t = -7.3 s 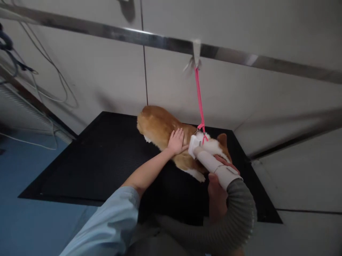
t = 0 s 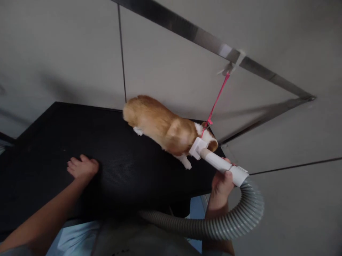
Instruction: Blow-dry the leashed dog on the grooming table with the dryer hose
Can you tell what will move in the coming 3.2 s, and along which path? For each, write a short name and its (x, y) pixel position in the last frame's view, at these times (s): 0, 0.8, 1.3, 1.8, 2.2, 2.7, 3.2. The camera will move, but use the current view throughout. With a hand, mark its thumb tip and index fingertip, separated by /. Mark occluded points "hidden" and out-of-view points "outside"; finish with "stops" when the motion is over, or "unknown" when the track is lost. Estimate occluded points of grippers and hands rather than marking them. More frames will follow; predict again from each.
grey dryer hose with white nozzle: (232, 172) (233, 173) (237, 165) (204, 139) (197, 130) (193, 136) (197, 142)
brown and white corgi dog: (166, 129) (163, 128) (160, 132) (142, 150) (141, 150) (142, 149) (138, 150)
left hand: (94, 158)/(85, 155) (181, 122)/(174, 124) (166, 115)/(158, 117) (148, 133)/(140, 133) (152, 131)/(139, 131) (143, 139)/(131, 133) (133, 152)/(116, 143)
right hand: (226, 170)/(233, 166) (225, 171)/(233, 168) (228, 169)/(239, 162) (196, 135)/(197, 131) (190, 132)/(192, 125) (186, 137)/(186, 129) (193, 143)/(191, 136)

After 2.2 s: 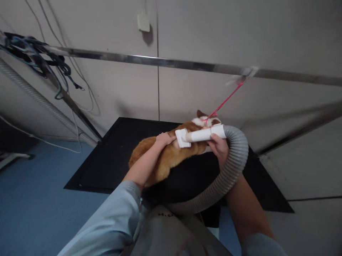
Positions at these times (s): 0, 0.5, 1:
grey dryer hose with white nozzle: (215, 132) (211, 137) (215, 143)
left hand: (177, 135)/(167, 136) (170, 141)/(161, 136) (162, 151)/(151, 143)
right hand: (207, 133)/(210, 129) (204, 138)/(205, 132) (210, 143)/(209, 138)

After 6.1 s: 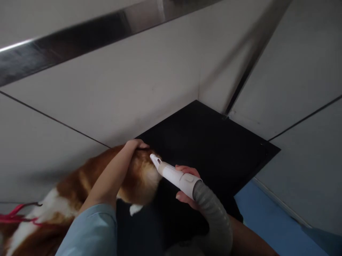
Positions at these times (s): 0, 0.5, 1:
grey dryer hose with white nozzle: (186, 183) outside outside
right hand: (175, 198)/(182, 172) outside/(213, 246) outside

